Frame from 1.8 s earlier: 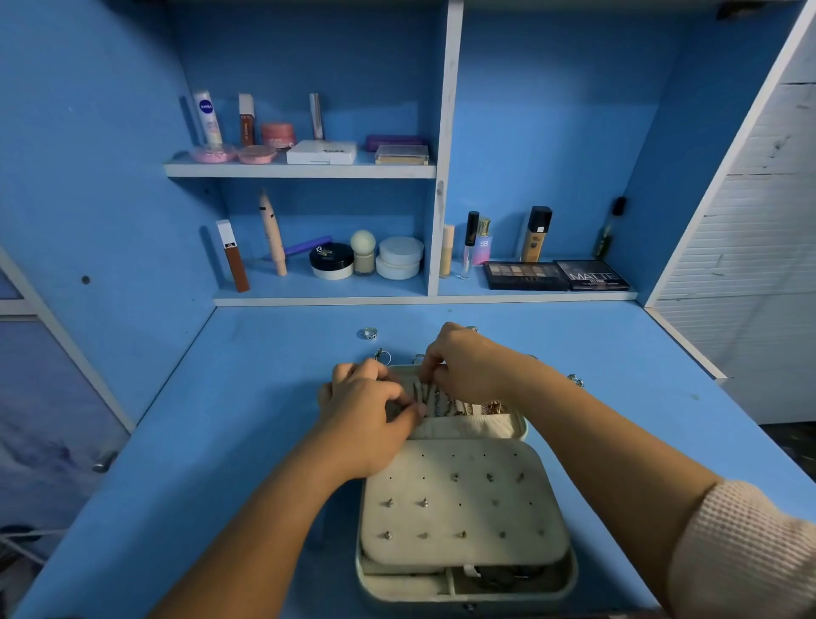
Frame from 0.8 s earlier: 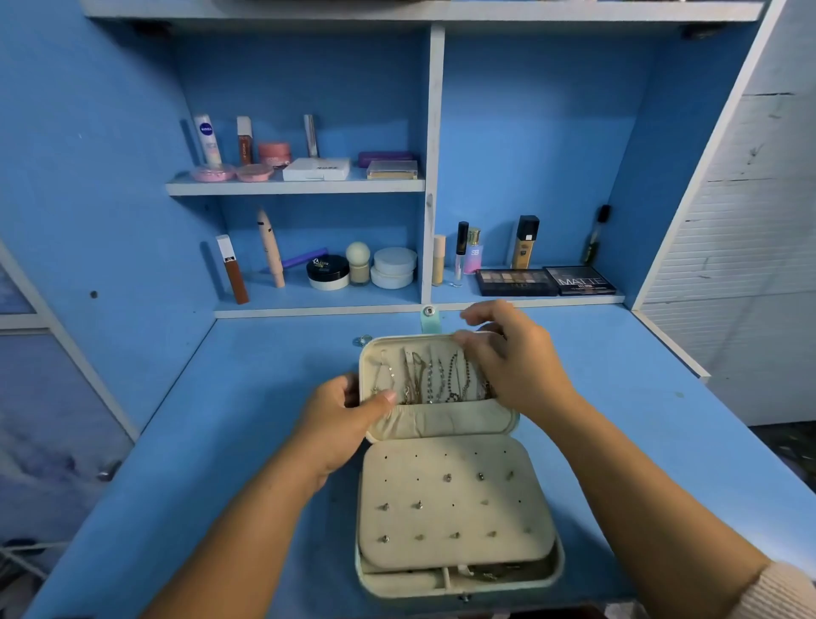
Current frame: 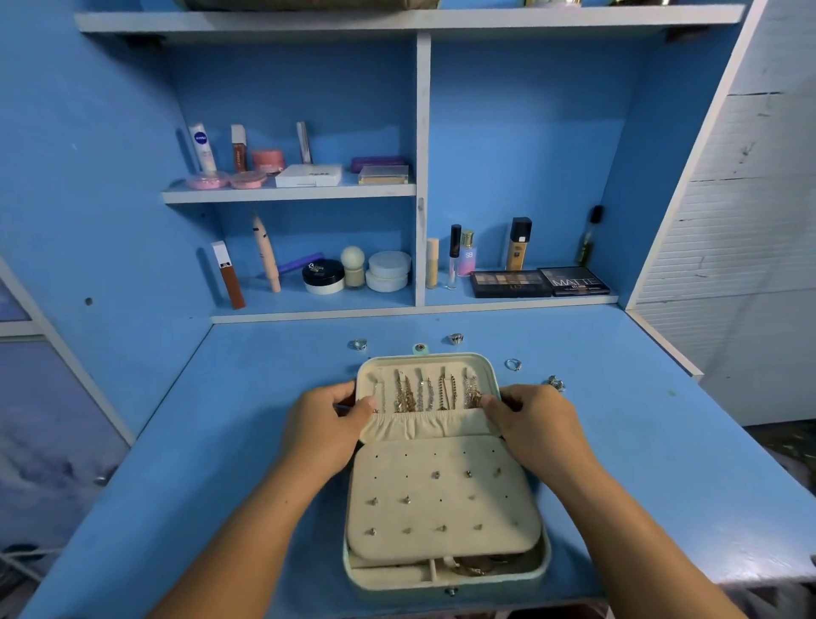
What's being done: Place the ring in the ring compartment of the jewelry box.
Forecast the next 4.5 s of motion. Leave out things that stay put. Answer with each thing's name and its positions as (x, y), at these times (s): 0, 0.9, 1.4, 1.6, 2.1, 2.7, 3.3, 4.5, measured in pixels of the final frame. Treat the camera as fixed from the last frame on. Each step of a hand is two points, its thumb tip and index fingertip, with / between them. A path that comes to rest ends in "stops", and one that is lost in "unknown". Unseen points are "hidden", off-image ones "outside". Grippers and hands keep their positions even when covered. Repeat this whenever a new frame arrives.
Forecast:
ring with dark stones: (455, 338) (455, 338) (455, 338) (455, 338) (455, 338) (458, 332) (466, 352) (451, 437)
left hand: (374, 397)/(381, 389) (349, 489)/(363, 429) (364, 435)/(362, 408) (363, 443)/(359, 419) (363, 426)/(363, 413) (351, 391)/(354, 368) (345, 351)/(342, 340) (370, 453)/(376, 445)
right hand: (489, 393)/(510, 427) (522, 484)/(496, 444) (490, 405)/(498, 410) (491, 406)/(505, 399) (511, 383)/(503, 381) (448, 331)/(454, 339) (457, 363)/(464, 337) (447, 441)/(452, 437)

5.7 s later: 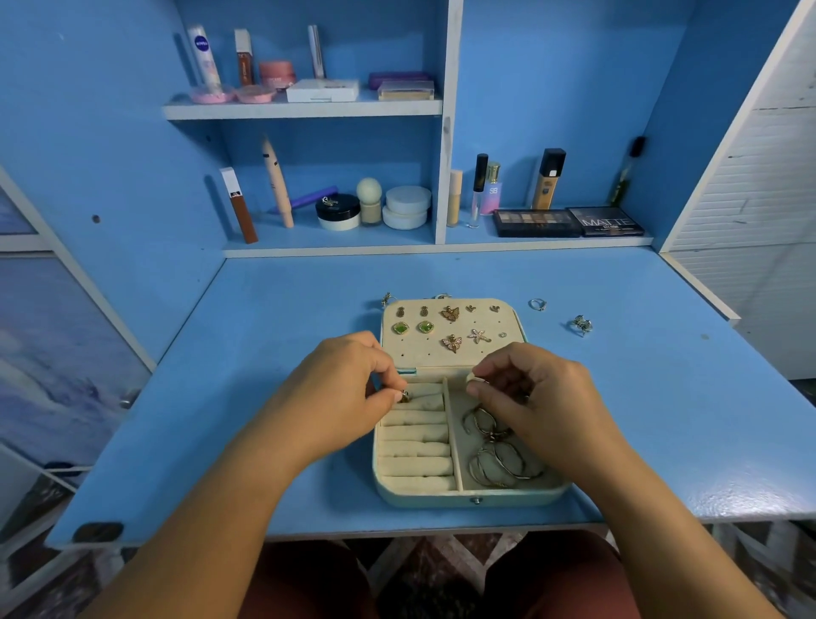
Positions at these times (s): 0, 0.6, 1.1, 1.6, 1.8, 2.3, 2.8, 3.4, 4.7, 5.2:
ring with dark stones: (473, 379) (457, 387) (421, 392) (423, 394) stops
thin silver band ring: (537, 304) (537, 304) (537, 304) (537, 304) (536, 303) (535, 302) (500, 340) (491, 372) (449, 400) (422, 423)
silver spider-shaped ring: (386, 300) (386, 300) (386, 300) (386, 300) (386, 300) (386, 300) (384, 300) (377, 306) (397, 422) (397, 422)
left hand: (401, 390)/(405, 393) (375, 396)/(382, 364) (367, 419)/(370, 369) (366, 417)/(370, 369) (364, 418)/(370, 369) (363, 419)/(370, 373) (381, 306)/(379, 289) (374, 296)/(379, 292) (364, 397)/(365, 359) (367, 415)/(361, 367)
right hand: (469, 388)/(476, 380) (454, 395)/(458, 387) (420, 394)/(421, 389) (417, 384)/(415, 388) (469, 329)/(450, 323) (532, 301)/(535, 301) (505, 343)/(494, 337) (491, 376)/(492, 368) (451, 405)/(444, 401) (427, 419)/(417, 420)

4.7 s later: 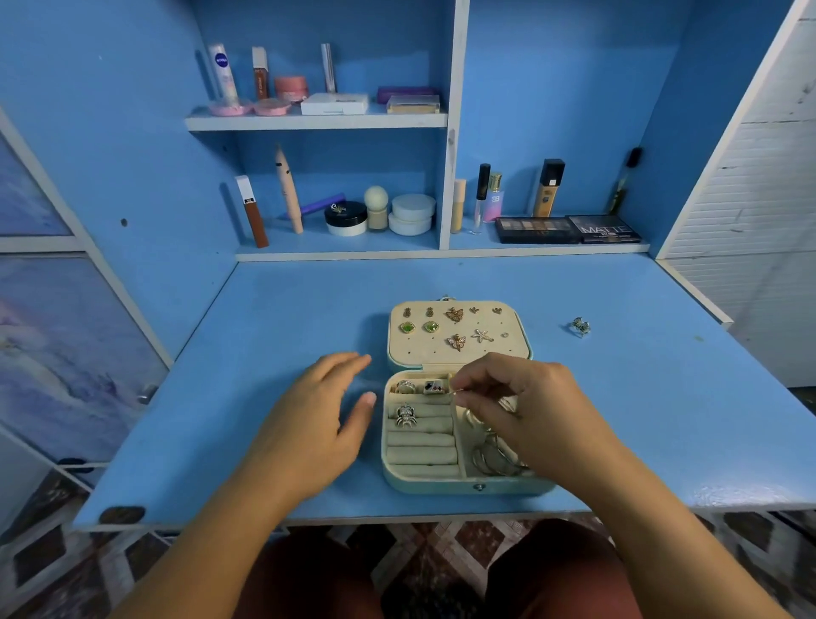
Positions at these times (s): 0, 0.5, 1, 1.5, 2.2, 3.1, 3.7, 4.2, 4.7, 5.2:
thin silver band ring: (454, 393) (428, 416) (435, 411) stops
chunky silver decorative ring: (580, 327) (580, 327) (564, 321) (550, 317) (532, 316) (536, 320) (524, 304) (497, 363) (488, 377) (489, 377)
silver ring with pale stone: hidden hidden hidden hidden hidden (431, 297) (360, 335) (393, 389) (402, 430) (407, 435)
left hand: (373, 392)/(374, 357) (376, 408)/(369, 365) (374, 407)/(370, 366) (374, 365)/(372, 339) (446, 304)/(461, 292) (432, 294)/(442, 294) (366, 322)/(369, 332) (380, 390)/(409, 369) (399, 426)/(420, 410) (412, 438)/(425, 424)
right hand: (457, 398)/(449, 393) (433, 412)/(424, 413) (526, 328)/(508, 327) (557, 316)/(545, 316) (525, 315)/(511, 304) (532, 320)/(517, 313) (520, 310)/(509, 300) (496, 372)/(482, 356) (486, 386)/(473, 371) (485, 387)/(473, 372)

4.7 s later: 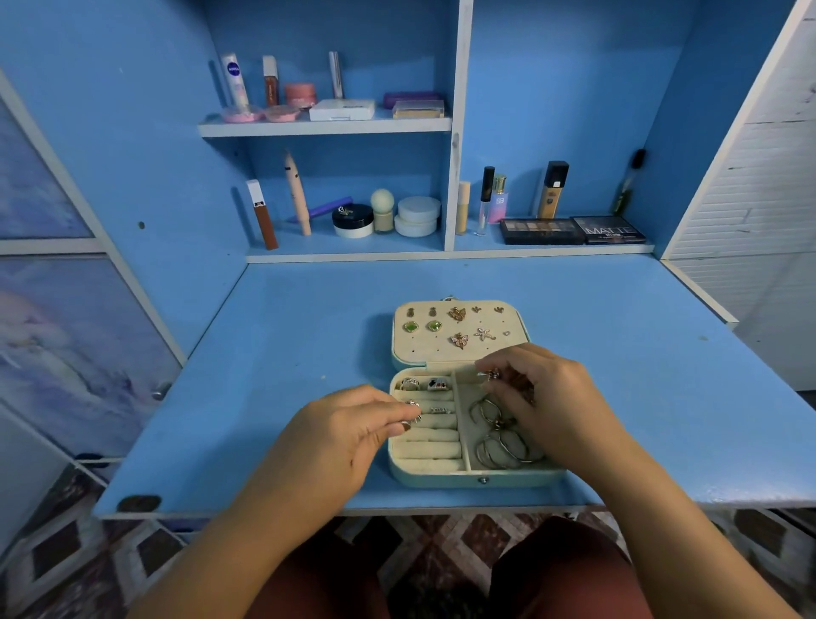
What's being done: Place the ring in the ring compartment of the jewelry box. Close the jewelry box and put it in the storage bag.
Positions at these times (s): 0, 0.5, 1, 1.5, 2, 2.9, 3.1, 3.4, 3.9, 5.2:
mint green jewelry box: (469, 393) (469, 393) (469, 393) (469, 393) (469, 393) (469, 375) (472, 380) (474, 399) (474, 403) (471, 391)
chunky silver decorative ring: (491, 375) (492, 375) (490, 373) (449, 433) (440, 434) (436, 415) (436, 415) hidden hidden hidden
left hand: (402, 421)/(423, 406) (415, 433)/(428, 419) (437, 435)/(442, 412) (426, 477)/(401, 369) (424, 480)/(403, 367) (392, 318)/(394, 308) (392, 336)/(392, 315) (386, 385)/(396, 354) (409, 464)/(425, 394) (429, 455)/(426, 391)
right hand: (488, 383)/(475, 369) (487, 384)/(475, 369) (488, 382)/(476, 368) (444, 444)/(433, 429) (437, 430)/(423, 419) (526, 303)/(526, 299) (539, 321)/(536, 301) (554, 390)/(545, 360) (553, 446)/(515, 397) (512, 458)/(508, 387)

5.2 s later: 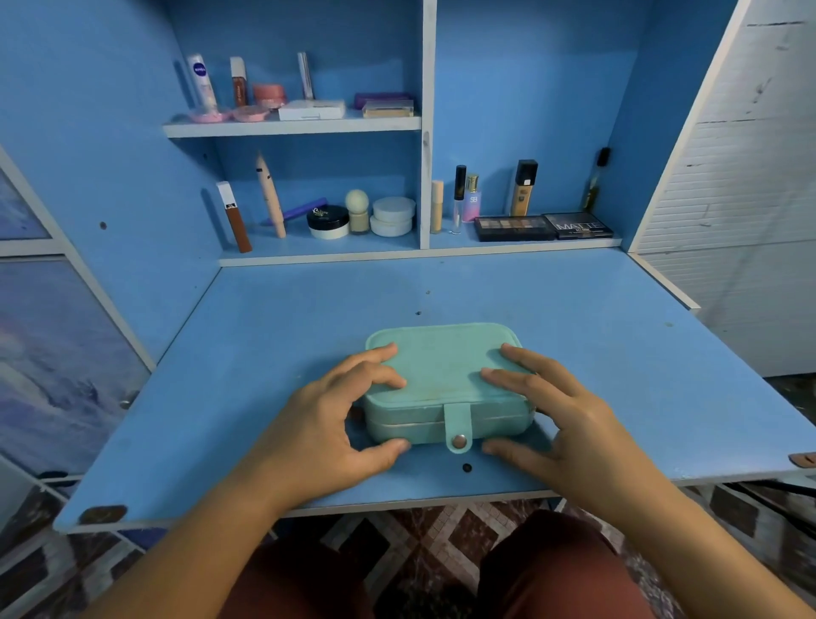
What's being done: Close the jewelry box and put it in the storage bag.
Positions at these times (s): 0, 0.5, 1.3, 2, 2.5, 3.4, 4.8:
mint green jewelry box: (446, 382) (449, 348) (432, 346) (435, 349) (442, 363) (439, 350) (439, 350)
beige canvas tote bag: hidden hidden hidden hidden outside outside (297, 121)
left hand: (406, 448)/(401, 383) (417, 380)/(405, 319) (411, 361)/(404, 311) (412, 371)/(397, 308) (412, 417)/(402, 370) outside (203, 143)/(142, 130)
right hand: (488, 446)/(482, 375) (491, 378)/(475, 306) (455, 357)/(447, 320) (459, 364)/(453, 332) (478, 407)/(478, 361) (407, 15)/(407, 6) (434, 171)/(437, 160)

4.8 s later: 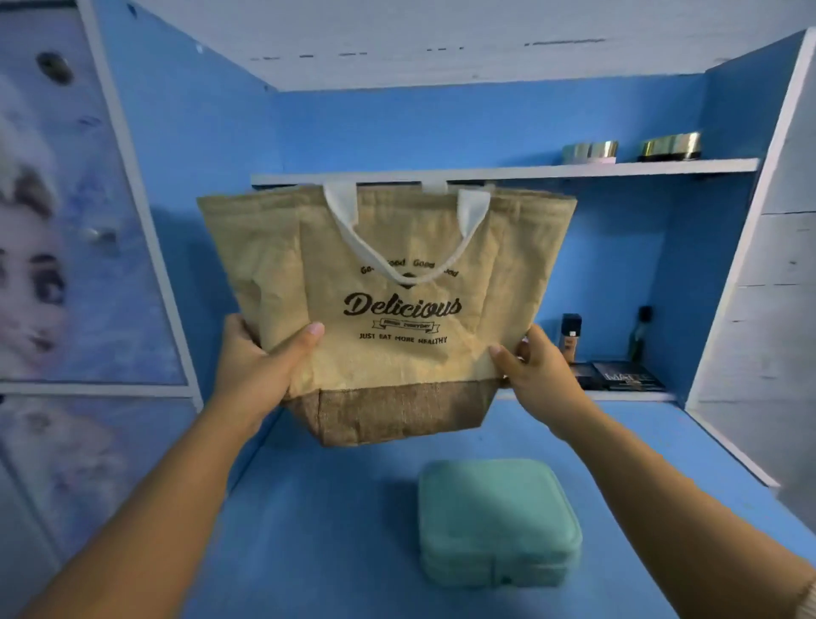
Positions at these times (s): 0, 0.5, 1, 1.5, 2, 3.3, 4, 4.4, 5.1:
mint green jewelry box: (497, 521) (493, 526) (555, 580) (570, 584) (570, 584) (563, 584) outside outside outside
beige canvas tote bag: (389, 310) (338, 393) (376, 424) (382, 428) (380, 423) (449, 461) (449, 466) stops
left hand: (318, 323)/(275, 311) (262, 413)/(242, 417) (307, 443)/(279, 430) (242, 298)/(254, 328) (259, 339)/(269, 341) (380, 490)/(375, 453) (375, 495)/(369, 459) (370, 506)/(364, 465) (371, 514)/(365, 466)
right hand: (492, 343)/(494, 331) (492, 595)/(483, 457) outside/(533, 505) (506, 312)/(512, 292) (505, 315)/(504, 322) (618, 567)/(626, 536) outside/(574, 609) outside outside/(569, 559)

